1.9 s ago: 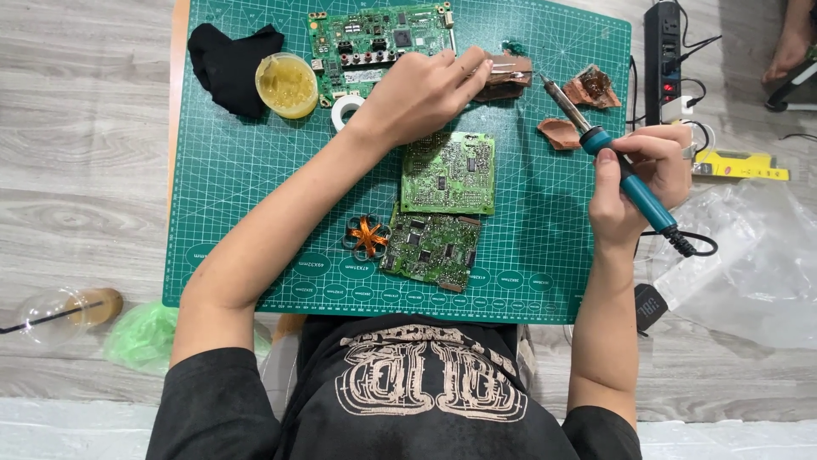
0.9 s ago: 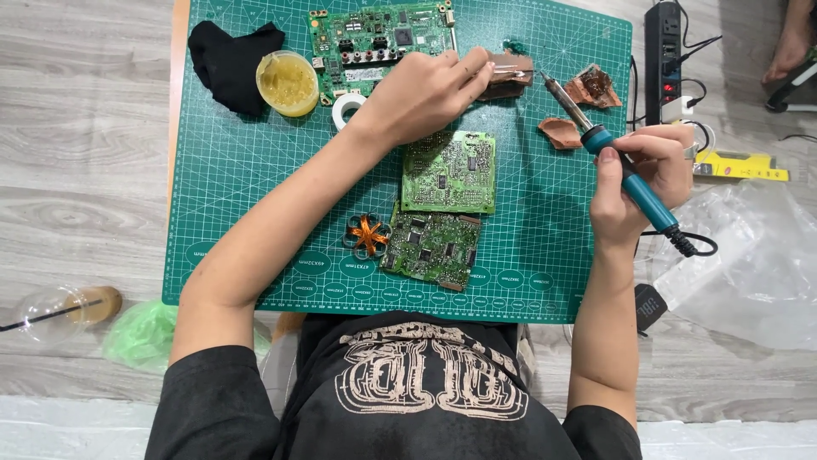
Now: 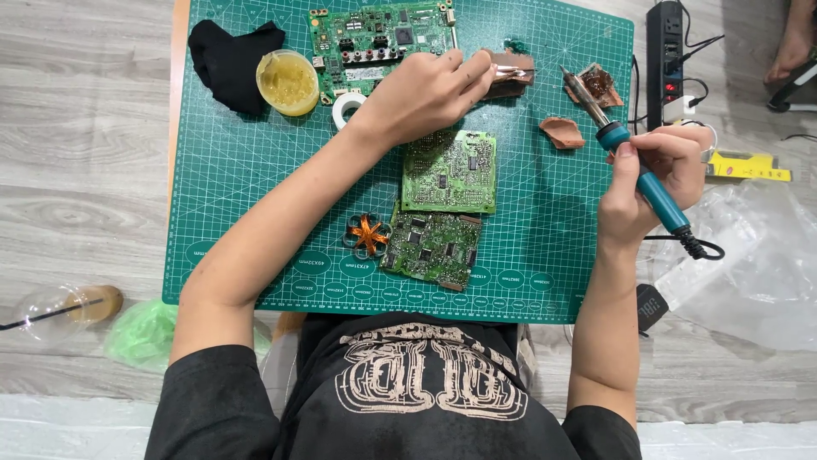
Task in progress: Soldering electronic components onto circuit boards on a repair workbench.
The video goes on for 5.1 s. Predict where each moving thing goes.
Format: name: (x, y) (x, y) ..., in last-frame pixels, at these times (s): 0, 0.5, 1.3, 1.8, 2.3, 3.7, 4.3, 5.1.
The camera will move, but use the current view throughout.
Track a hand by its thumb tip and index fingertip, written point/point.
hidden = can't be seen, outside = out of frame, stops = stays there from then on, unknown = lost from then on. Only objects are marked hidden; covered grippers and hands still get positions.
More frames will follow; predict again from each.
left hand: (473, 78)/(487, 68) (474, 78)/(487, 69) (480, 84)/(491, 70) (468, 78)/(487, 70) (457, 75)/(484, 61) (471, 74)/(477, 67) stops

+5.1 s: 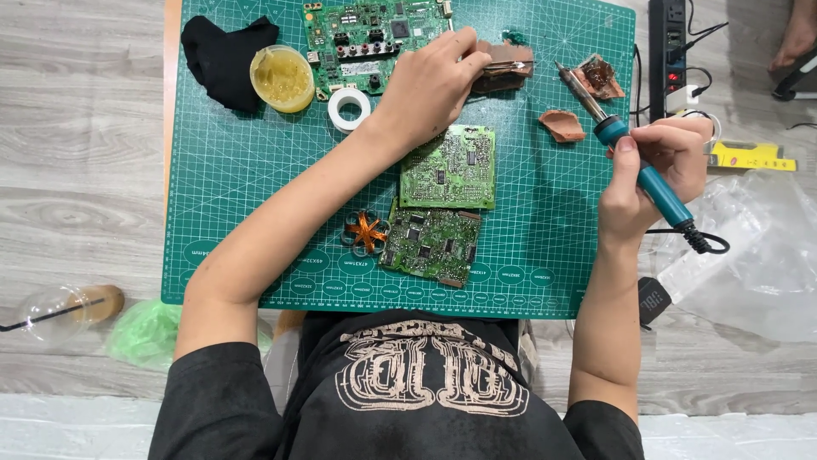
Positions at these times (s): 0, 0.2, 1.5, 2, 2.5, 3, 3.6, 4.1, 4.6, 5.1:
teal soldering iron: (622, 144) (621, 144) (621, 145) (620, 145) (623, 145) (622, 145) (590, 145) (582, 144) (584, 141) (599, 131)
left hand: (471, 69)/(474, 63) (466, 68)/(472, 65) (447, 59)/(459, 57) (450, 56)/(467, 49) (460, 60)/(475, 52) (461, 58)/(472, 57) (458, 52)/(466, 44) (456, 57)/(466, 50) (462, 56)/(467, 59) (465, 57)/(469, 57)
right hand: (630, 136)/(640, 139) (628, 136)/(638, 139) (629, 135)/(637, 138) (628, 136)/(637, 139) (632, 136)/(638, 139) (631, 135)/(637, 139) (589, 138)/(602, 139) (580, 137)/(595, 139) (585, 129)/(598, 130) (604, 115)/(630, 106)

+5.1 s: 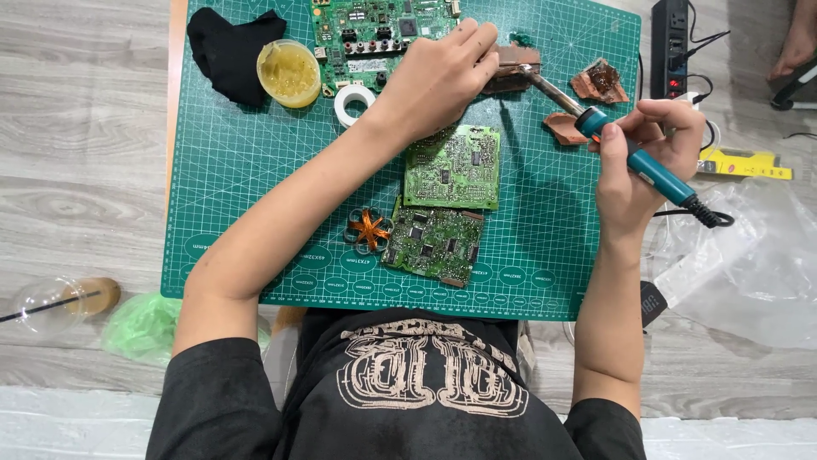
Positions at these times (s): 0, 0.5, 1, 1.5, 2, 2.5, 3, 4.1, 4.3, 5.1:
teal soldering iron: (608, 134) (612, 133) (612, 133) (642, 128) (641, 131) (636, 136) (640, 134) stops
metal tweezers: (502, 70) (500, 70) (501, 69) (501, 69) (501, 69) (505, 69) (505, 68) (500, 69) (506, 64) (518, 66)
left hand: (473, 56)/(478, 57) (465, 53)/(476, 58) (468, 55)/(477, 56) (467, 54)/(480, 49) (474, 55)/(482, 50) (479, 60)/(481, 57) (477, 62)/(484, 55) (471, 53)/(485, 48) (484, 53)/(498, 49) (489, 59)/(482, 76)
right hand: (613, 118)/(639, 110) (622, 122)/(646, 113) (621, 121)/(643, 114) (673, 115)/(677, 119) (667, 121)/(676, 124) (661, 122)/(669, 127) (662, 122)/(672, 127) stops

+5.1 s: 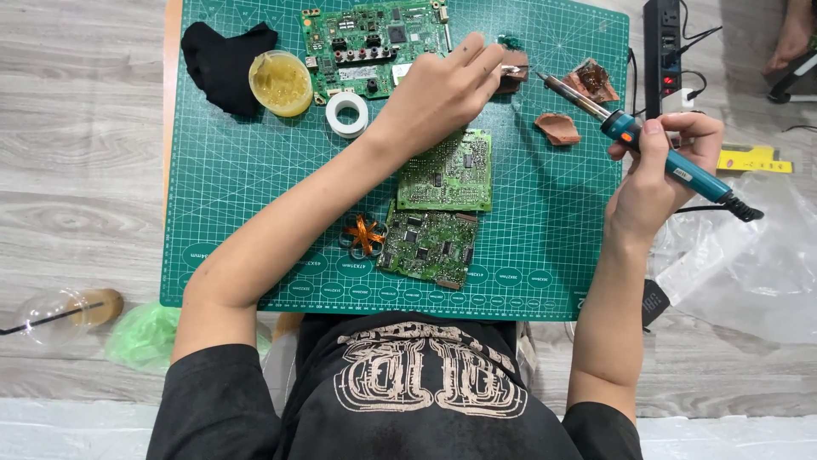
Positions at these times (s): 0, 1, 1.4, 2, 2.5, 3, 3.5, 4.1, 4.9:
teal soldering iron: (632, 134) (607, 131) (606, 131) (606, 131) (607, 133) (603, 132) (603, 133) (596, 132) (596, 132)
metal tweezers: (506, 69) (484, 73) stops
left hand: (476, 64)/(471, 81) (447, 54)/(466, 50) (446, 53)/(460, 54) (449, 53)/(460, 57) (451, 55)/(460, 60) (446, 54)/(458, 61) (448, 53)/(458, 60) (448, 55)/(459, 62) (454, 59)/(460, 65)
right hand: (654, 120)/(664, 125) (618, 116)/(633, 122) (619, 117)/(632, 123) (618, 118)/(628, 124) (623, 120)/(636, 123) (616, 119)/(627, 124) (617, 119)/(628, 124) (606, 118)/(622, 123) (608, 118)/(620, 124)

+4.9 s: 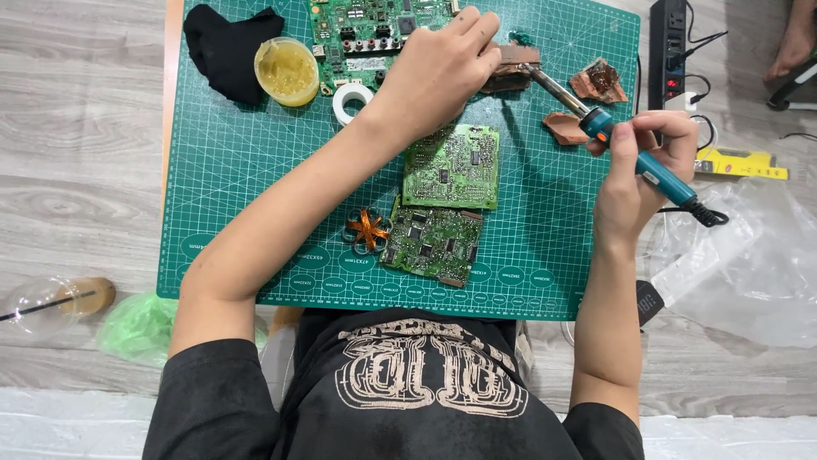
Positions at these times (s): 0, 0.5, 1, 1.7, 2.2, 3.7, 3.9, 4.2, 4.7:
teal soldering iron: (610, 133) (615, 134) (613, 134) (611, 133) (613, 133) (651, 108) (634, 106) stops
left hand: (466, 53)/(473, 59) (466, 50)/(475, 55) (468, 49)/(477, 54) (468, 51)/(478, 53) (469, 50)/(476, 54) (463, 55)/(467, 71) (464, 54)/(465, 74) stops
right hand: (624, 120)/(635, 126) (629, 123)/(640, 127) (626, 122)/(637, 125) (625, 121)/(636, 126) (629, 122)/(641, 125) (668, 80)/(689, 81) (647, 78)/(664, 78) stops

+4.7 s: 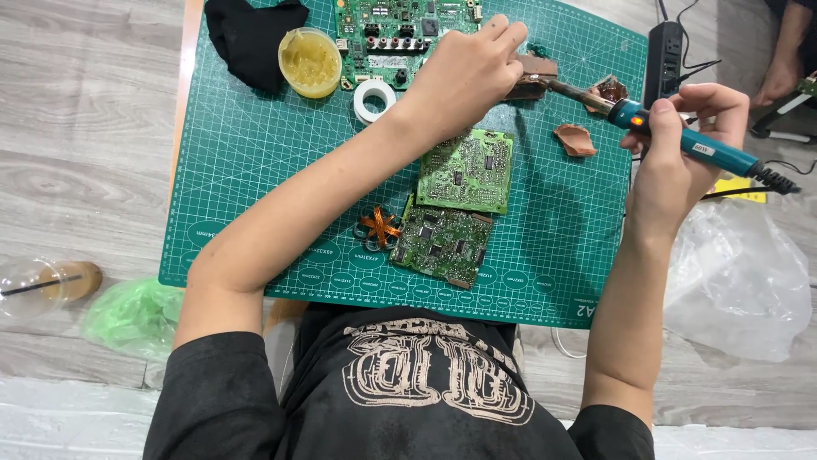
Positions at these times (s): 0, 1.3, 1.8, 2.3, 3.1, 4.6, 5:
teal soldering iron: (648, 123) (663, 138) (660, 145) (656, 148) (610, 150) (594, 163) (593, 163)
metal tweezers: (526, 79) (520, 78) (520, 77) (508, 77) (468, 76) (432, 136) (431, 137)
left hand: (489, 62)/(485, 84) (480, 61)/(480, 82) (480, 61)/(489, 69) (456, 62)/(491, 61) (425, 71)/(465, 80) (427, 135)/(426, 129) (428, 135)/(426, 131)
right hand: (664, 99)/(682, 99) (692, 131)/(701, 132) (692, 137)/(700, 139) (681, 137)/(698, 139) (621, 135)/(630, 119) (612, 149)/(606, 149) (608, 150)/(604, 150)

